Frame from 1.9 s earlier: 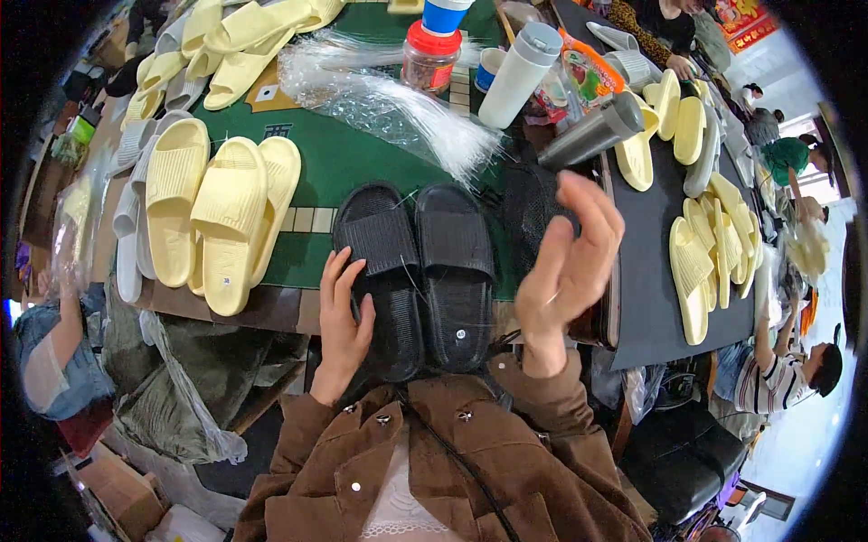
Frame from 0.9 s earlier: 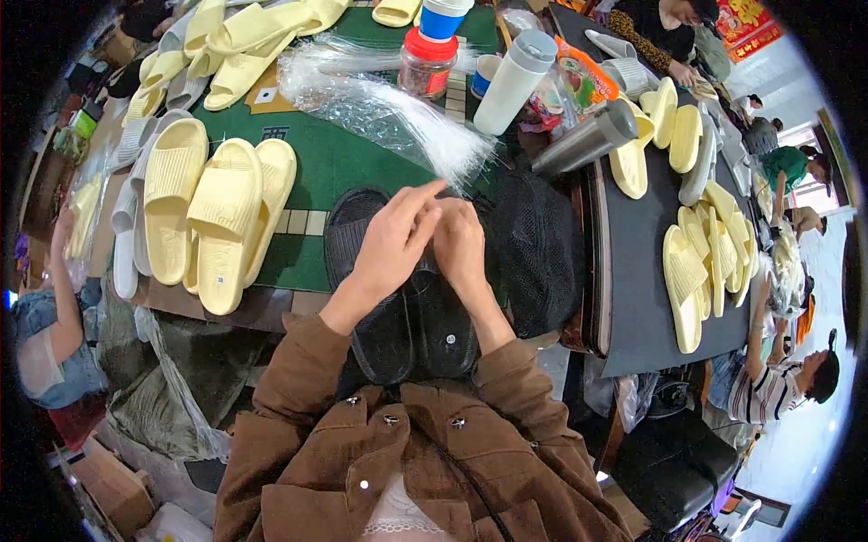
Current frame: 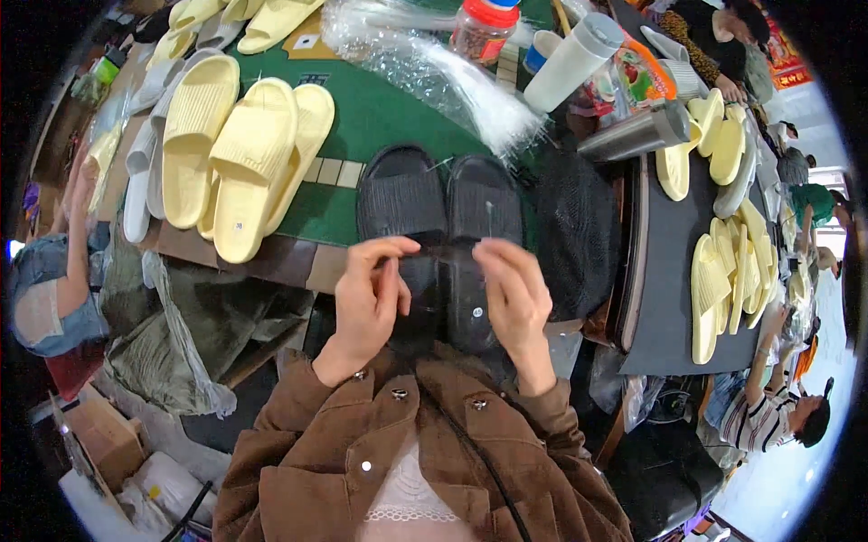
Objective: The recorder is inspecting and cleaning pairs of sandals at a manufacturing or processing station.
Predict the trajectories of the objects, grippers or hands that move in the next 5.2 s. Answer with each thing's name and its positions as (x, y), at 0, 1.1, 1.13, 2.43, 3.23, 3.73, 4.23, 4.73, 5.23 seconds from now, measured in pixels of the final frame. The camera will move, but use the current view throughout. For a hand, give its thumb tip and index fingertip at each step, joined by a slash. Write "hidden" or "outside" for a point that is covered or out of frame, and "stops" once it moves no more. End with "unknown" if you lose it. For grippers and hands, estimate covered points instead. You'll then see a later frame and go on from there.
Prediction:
thin clear plastic tie: (446, 249) (458, 308) (459, 308) (439, 156) (445, 156) (441, 150) (459, 145) stops
left hand: (390, 261)/(396, 248) (424, 321)/(401, 265) (432, 322)/(403, 262) (460, 246)/(432, 232) (464, 248)/(434, 232) (430, 166)/(432, 149) (453, 153)/(452, 146) stops
right hand: (488, 269)/(481, 251) (484, 283)/(474, 262) (486, 283)/(477, 262) (513, 226)/(501, 209) (461, 130)/(457, 124) (455, 153)/(456, 145) (466, 147)/(467, 144) (475, 144)/(474, 141) (465, 147)/(464, 142)

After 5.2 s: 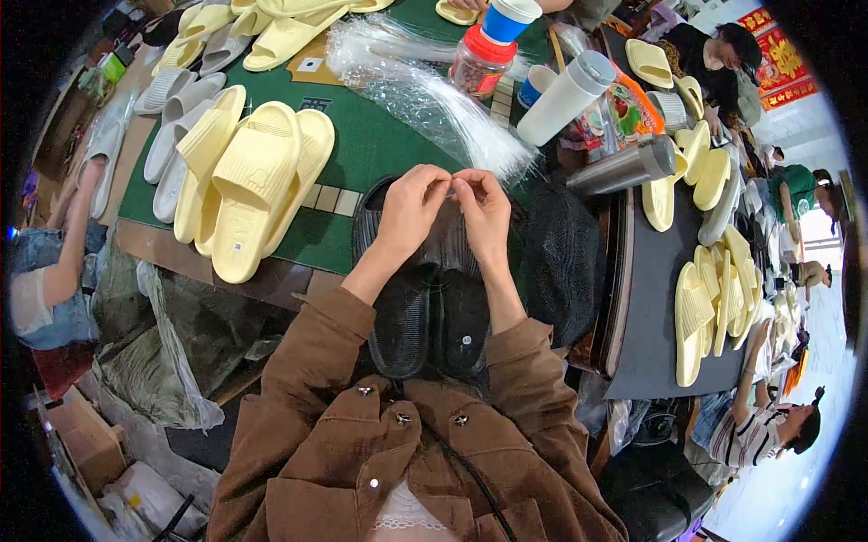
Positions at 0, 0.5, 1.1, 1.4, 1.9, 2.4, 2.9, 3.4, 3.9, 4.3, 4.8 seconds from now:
black slide sandal: (399, 275) (399, 275) (399, 275) (399, 275) (399, 275) (399, 275) (396, 260) (333, 210) (304, 206) (278, 173) (145, 136)
black slide sandal: (461, 276) (461, 276) (461, 276) (461, 276) (461, 276) (461, 276) (473, 279) (407, 239) (377, 232) (377, 230) (177, 144)
pale yellow slide sandal: (692, 322) (692, 322) (692, 322) (692, 322) (683, 309) (639, 337) (648, 336) stops
pale yellow slide sandal: hidden hidden hidden (722, 297) (705, 284) (675, 311) (679, 305) stops
thin clear plastic tie: (452, 180) (450, 178) hidden hidden hidden hidden hidden (419, 164) (383, 151) hidden hidden
left hand: (446, 184)/(445, 180) (443, 182)/(443, 176) (439, 184)/(447, 164) (433, 184)/(440, 161) (435, 185)/(443, 174) (444, 200)/(459, 187) (458, 341)/(461, 295) (374, 253)/(381, 223) (341, 243)/(347, 219) (311, 260)/(310, 243) (153, 150)/(153, 142)
right hand: (457, 181)/(455, 176) (457, 184)/(455, 175) (505, 173)/(486, 168) (692, 318)/(677, 309) (704, 307)/(704, 303) (665, 342)/(671, 330) (670, 334)/(680, 326) stops

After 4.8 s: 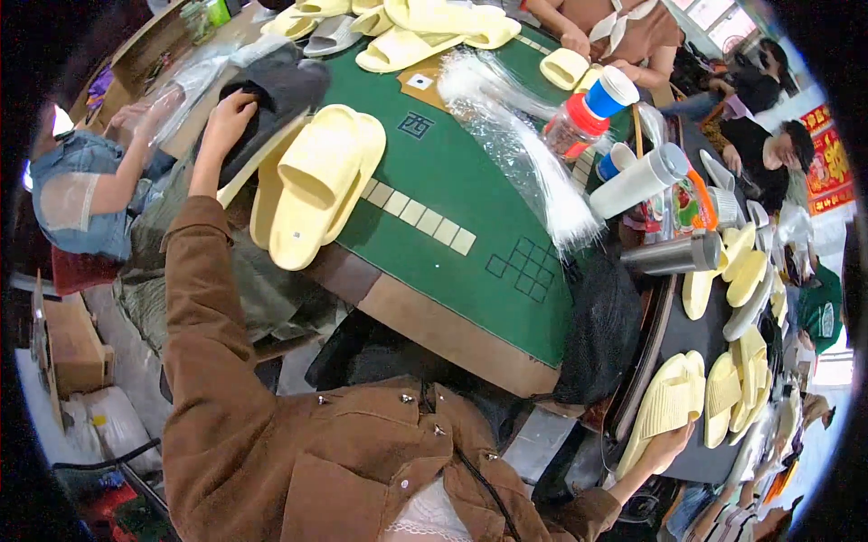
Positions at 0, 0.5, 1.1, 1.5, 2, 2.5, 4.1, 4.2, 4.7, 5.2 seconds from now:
black slide sandal: (247, 88) (279, 70) stops
black slide sandal: (275, 108) (294, 96) stops
pale yellow slide sandal: (660, 411) (596, 382) (473, 319) (452, 294) (444, 298) (463, 300) stops
pale yellow slide sandal: (693, 386) (658, 325) (521, 290) (518, 293) (501, 317) (523, 326) stops
thin clear plastic tie: hidden hidden hidden hidden hidden (517, 326) (508, 231) (507, 230) hidden hidden
left hand: (251, 104)/(253, 97) (284, 139)/(296, 118) (449, 321)/(442, 261) (433, 289)/(434, 251) (433, 292)/(440, 257) (501, 342)/(505, 329) (479, 352)/(469, 305) (480, 351)/(468, 306) (496, 320)/(495, 272) (497, 314)/(501, 258)
right hand: (678, 417)/(687, 410) (623, 380)/(638, 369) (517, 323)/(528, 299) (554, 324)/(553, 300) (531, 347)/(538, 320) (543, 332)/(535, 318) (501, 330)/(502, 319) (501, 325)/(502, 320) (503, 313)/(500, 321) (531, 334)/(534, 316)

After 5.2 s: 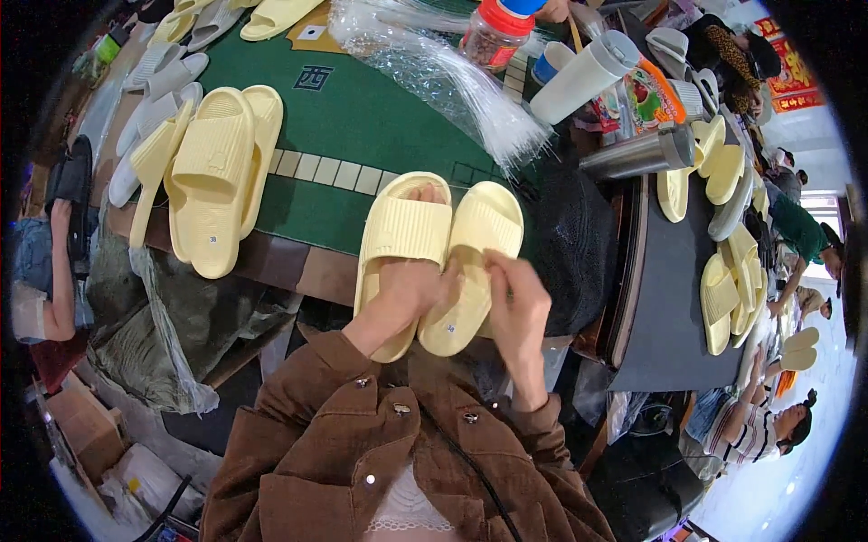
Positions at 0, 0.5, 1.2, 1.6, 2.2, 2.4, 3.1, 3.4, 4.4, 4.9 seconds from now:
pale yellow slide sandal: (403, 257) (404, 258) (401, 254) (386, 249) (396, 257) (396, 257) (393, 242) (387, 238) (385, 244) (399, 249)
left hand: (450, 257)/(439, 196) (451, 256)/(440, 198) (446, 257)/(432, 203) (428, 253)/(408, 225) (373, 302)/(381, 285) (362, 305)/(370, 303) (430, 279)/(405, 246) (434, 255)/(403, 235) (448, 260)/(416, 252) (455, 257)/(430, 193)
right hand: (491, 273)/(491, 252) (470, 194)/(477, 205) (460, 195)/(469, 200) (469, 188)/(478, 190) (476, 183)/(479, 183) (477, 185)/(480, 184) (469, 187)/(472, 186) (477, 202)/(486, 179) (443, 192)/(442, 181) (453, 187)/(448, 172)

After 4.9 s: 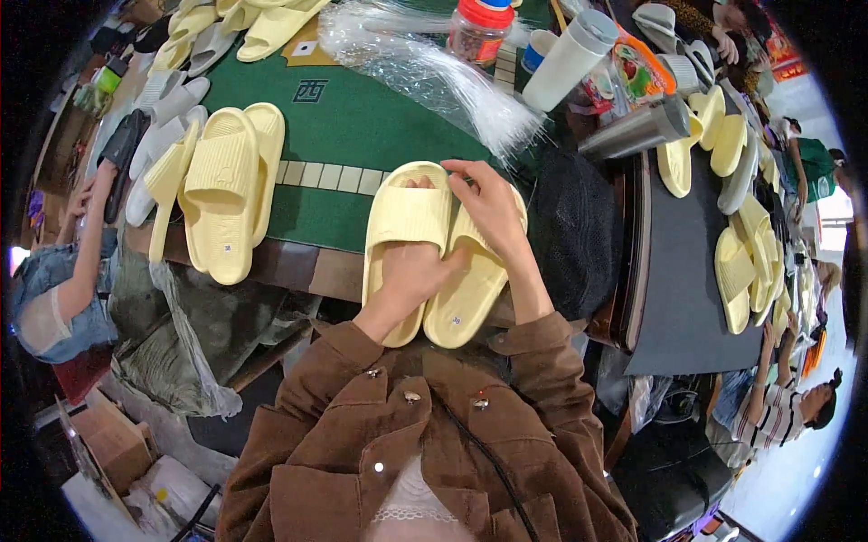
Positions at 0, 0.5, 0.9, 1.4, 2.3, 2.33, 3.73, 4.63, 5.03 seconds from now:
pale yellow slide sandal: (406, 244) (408, 242) (406, 244) (408, 243) (414, 246) (410, 246) (370, 249) (377, 229) (100, 158)
pale yellow slide sandal: (475, 267) (475, 267) (475, 267) (475, 267) (475, 267) (475, 267) (451, 265) (457, 255) (190, 116)
left hand: (461, 247)/(431, 187) (464, 252)/(439, 223) (462, 257)/(432, 257) (463, 255)/(431, 260) (463, 257)/(440, 254) (462, 257)/(440, 253) (421, 303)/(406, 263) (438, 267)/(440, 243) (160, 161)/(154, 151)
right hand: (451, 179)/(446, 165) (463, 168)/(457, 168) (483, 160)/(472, 163) (542, 166)/(534, 164) (668, 269)/(661, 257) (674, 274)/(668, 262) (666, 285)/(660, 279) stops

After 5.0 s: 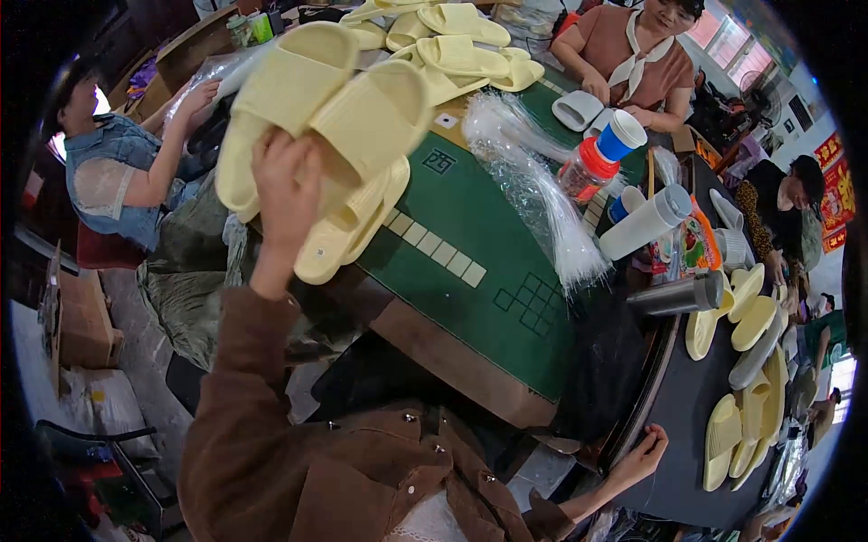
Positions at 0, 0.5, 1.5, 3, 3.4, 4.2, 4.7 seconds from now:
pale yellow slide sandal: (278, 111) (273, 135) (266, 144) stops
pale yellow slide sandal: (359, 135) (307, 143) (304, 154) stops
pale yellow slide sandal: (722, 440) (722, 440) (717, 439) (668, 436) (665, 442) (512, 355) (454, 321)
pale yellow slide sandal: hidden hidden (746, 429) (702, 421) (700, 424) (561, 331) (513, 339)
left hand: (314, 152)/(312, 140) (287, 130)/(291, 121) (482, 367)/(502, 357) (482, 369)/(503, 358) (491, 375)/(508, 361) (439, 338)/(449, 306) (454, 343)/(454, 302)
right hand: (657, 431)/(654, 427) (650, 433)/(649, 427) (719, 449)/(724, 452) (686, 454)/(705, 448) (686, 451)/(699, 445) (543, 354)/(552, 340) (523, 356)/(524, 343)

